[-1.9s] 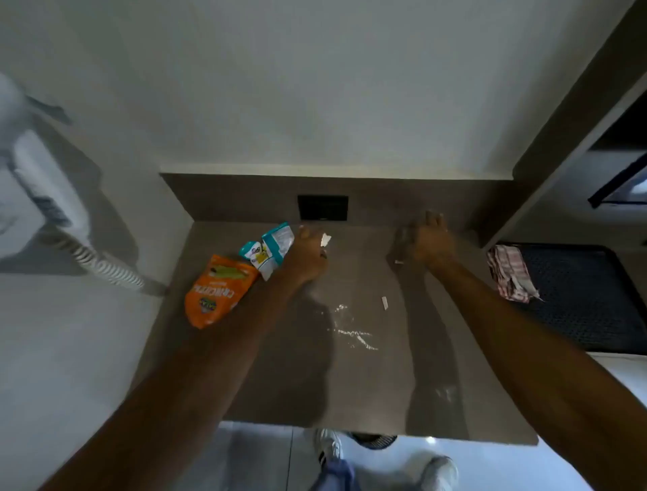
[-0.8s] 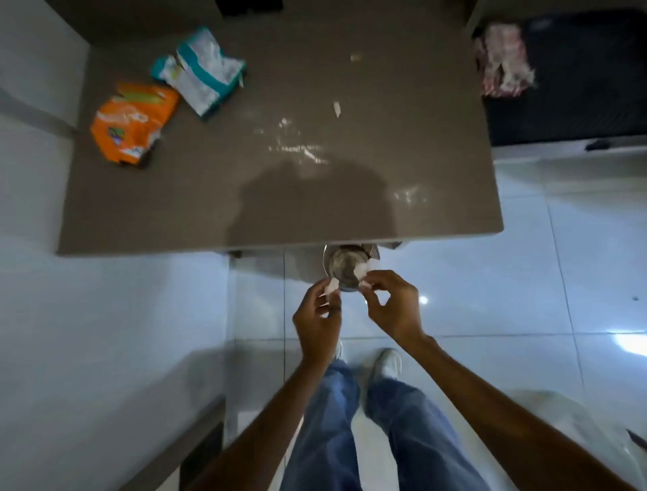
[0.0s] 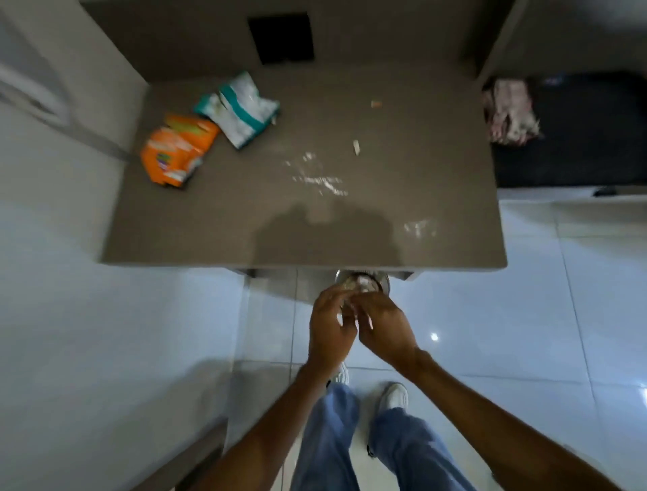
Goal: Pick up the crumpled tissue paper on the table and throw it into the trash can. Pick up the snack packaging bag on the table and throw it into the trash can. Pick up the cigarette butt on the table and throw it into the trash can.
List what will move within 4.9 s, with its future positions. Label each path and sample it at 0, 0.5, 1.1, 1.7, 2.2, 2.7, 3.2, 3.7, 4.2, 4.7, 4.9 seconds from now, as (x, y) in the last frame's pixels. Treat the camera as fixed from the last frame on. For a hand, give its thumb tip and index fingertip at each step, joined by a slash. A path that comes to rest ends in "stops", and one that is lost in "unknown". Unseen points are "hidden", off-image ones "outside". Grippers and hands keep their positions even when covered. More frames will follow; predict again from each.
orange snack bag: (178, 149) (178, 149) (191, 123) (305, 317) (358, 284) (362, 293) stops
teal and white snack bag: (239, 109) (239, 109) (228, 102) (352, 320) (371, 282) (379, 291) stops
white cigarette butt: (357, 147) (357, 147) (357, 147) (357, 147) (357, 147) (357, 147) (357, 147) (356, 126) (374, 103) hidden hidden
white cigarette butt: hidden hidden hidden (276, 122) (276, 122) (276, 122) (276, 122) (276, 122) (300, 167) (333, 233) hidden
left hand: (348, 312)/(353, 295) (213, 169)/(199, 144) (178, 140)/(176, 135) (305, 346)/(302, 338) (367, 274)/(363, 283) (356, 307)/(353, 287) (275, 185)/(269, 168) (249, 134)/(252, 134) (268, 125)/(279, 122) (330, 237)/(333, 227) (354, 336)/(354, 323)
right hand: (367, 317)/(352, 306) (251, 123)/(253, 102) (234, 117)/(235, 102) (356, 340)/(357, 324) (365, 284)/(367, 283) (363, 308)/(360, 301) (348, 142)/(350, 136) (358, 121)/(364, 132) (377, 110)/(372, 109) (355, 229)/(345, 226) (377, 334)/(373, 325)

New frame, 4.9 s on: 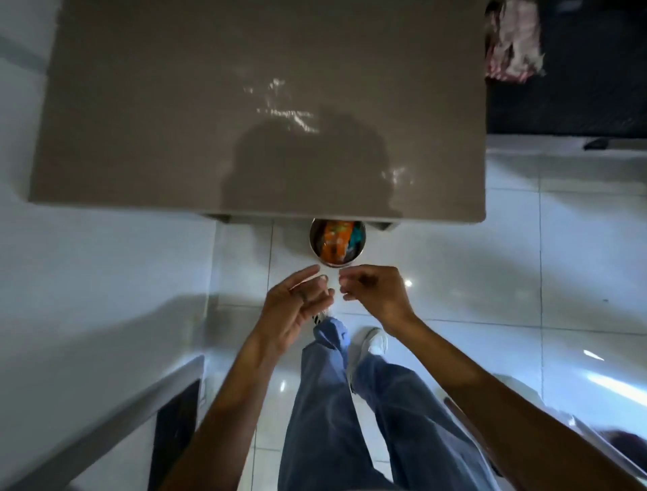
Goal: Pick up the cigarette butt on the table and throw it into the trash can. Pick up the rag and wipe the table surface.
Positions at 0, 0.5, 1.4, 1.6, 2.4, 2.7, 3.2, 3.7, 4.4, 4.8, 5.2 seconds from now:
orange snack bag: (335, 241) (335, 241) (335, 241) (335, 241) (335, 241) (335, 241) (335, 241) (312, 268) (302, 252) (285, 247) (277, 247)
teal and white snack bag: (355, 239) (355, 239) (355, 239) (355, 239) (355, 239) (355, 239) (355, 239) (336, 260) (331, 235) (312, 230) (300, 229)
red and white checked rag: (514, 41) (514, 41) (514, 41) (521, 14) (435, 49) (437, 68) (437, 68) (437, 68) (411, 75) (416, 148) (319, 76)
round metal trash can: (337, 241) (337, 241) (337, 241) (337, 241) (337, 241) (337, 241) (338, 235) (306, 266) (300, 250) (282, 246) (277, 248)
left hand: (320, 286)/(321, 273) (328, 239)/(330, 243) (453, 89)/(434, 43) (453, 79)/(438, 42) (362, 127)/(333, 91) (314, 263)/(289, 242) (329, 243)/(310, 240) (302, 294)/(291, 265) (285, 265)/(282, 246) (268, 265)/(267, 243) (260, 267)/(257, 241)
right hand: (344, 284)/(341, 276) (357, 241)/(356, 242) (525, 29)/(553, 1) (491, 54)/(513, 26) (417, 82)/(436, 49) (344, 263)/(339, 242) (355, 244)/(368, 232) (339, 260)/(342, 246) (410, 77)/(420, 49) (403, 163)/(441, 145) (313, 92)/(346, 66)

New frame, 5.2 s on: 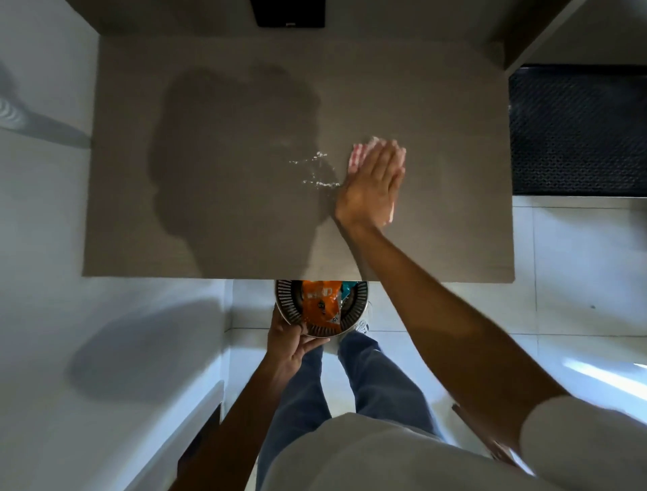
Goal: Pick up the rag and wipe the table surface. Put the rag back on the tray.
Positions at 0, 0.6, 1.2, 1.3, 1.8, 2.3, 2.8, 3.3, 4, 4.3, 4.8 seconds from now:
orange snack bag: (321, 304) (315, 305) (316, 324) (318, 314) (316, 329) (311, 301) (292, 328) (345, 331) (373, 286) (377, 270) (444, 313)
teal and white snack bag: (347, 292) (341, 289) (345, 289) (346, 289) (349, 288) (336, 287) (354, 304) (374, 321) (392, 282) (397, 268) (455, 314)
red and white checked rag: (368, 162) (296, 210) (325, 299) (354, 282) (288, 287) (385, 132) (279, 304) (437, 204) (442, 227) stops
round metal trash can: (321, 305) (313, 303) (313, 316) (315, 312) (316, 304) (306, 303) (286, 315) (341, 324) (373, 281) (377, 266) (397, 284)
left hand: (309, 326)/(302, 298) (306, 337)/(293, 305) (306, 363)/(291, 320) (307, 359)/(294, 317) (310, 342)/(300, 304) (305, 338)/(293, 302) (286, 361)/(270, 318) (331, 376)/(315, 334) (366, 299)/(356, 283) (370, 275)/(364, 265) (419, 309)/(418, 291)
right hand: (360, 173)/(389, 148) (311, 224)/(289, 202) (323, 296)/(314, 276) (357, 278)/(348, 261) (298, 283)/(285, 272) (389, 138)/(384, 121) (296, 305)/(272, 297) (442, 232)/(447, 204) (395, 291)/(393, 291) (396, 275)/(395, 278) (472, 299)/(460, 298)

